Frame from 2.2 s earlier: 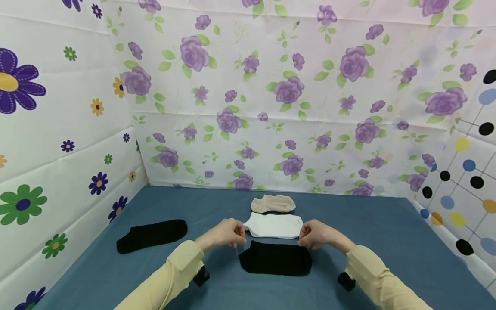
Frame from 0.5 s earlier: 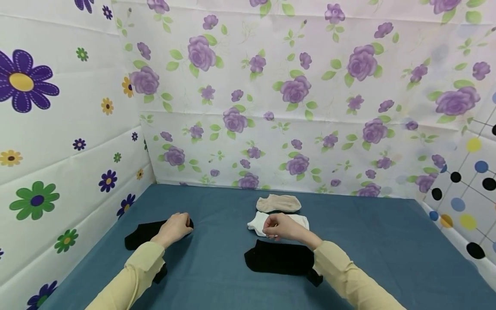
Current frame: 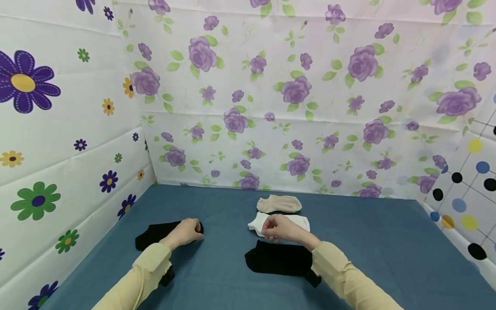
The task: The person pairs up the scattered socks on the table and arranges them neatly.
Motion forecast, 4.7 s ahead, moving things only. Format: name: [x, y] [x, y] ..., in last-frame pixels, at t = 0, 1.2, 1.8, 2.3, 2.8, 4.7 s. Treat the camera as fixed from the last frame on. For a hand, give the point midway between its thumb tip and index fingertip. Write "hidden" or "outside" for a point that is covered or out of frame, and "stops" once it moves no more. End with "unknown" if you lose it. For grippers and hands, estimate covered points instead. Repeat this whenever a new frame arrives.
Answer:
black ankle sock: [167, 232] [175, 234] [175, 234] [174, 234] [173, 236] [182, 228]
left hand: [199, 233] [174, 223] [155, 226] [149, 231] unknown
right hand: [260, 230] [224, 223] [210, 228] [208, 223] [203, 226] [212, 221]

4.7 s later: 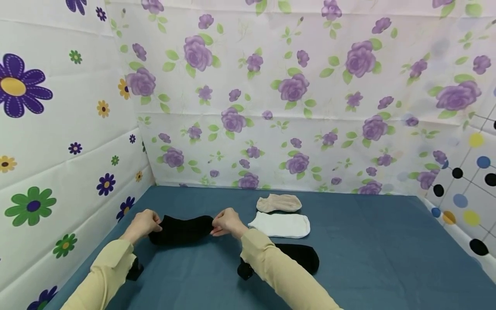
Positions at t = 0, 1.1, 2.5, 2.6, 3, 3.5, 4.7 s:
black ankle sock: [181, 230] [199, 223] [235, 214] [237, 214] [245, 212] [253, 210] [276, 227]
right hand: [211, 221] [223, 212] [261, 203] [264, 203] [273, 202] [283, 202] [306, 220]

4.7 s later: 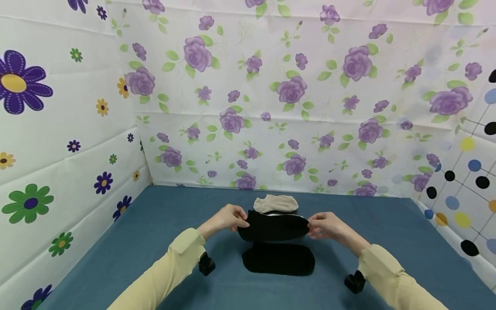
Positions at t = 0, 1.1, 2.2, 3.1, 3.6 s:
black ankle sock: [274, 227] [279, 248] [278, 255] stops
left hand: [245, 221] [251, 240] [251, 240] [260, 260] [261, 258]
right hand: [303, 221] [307, 241] [302, 239] [290, 262] [291, 259]

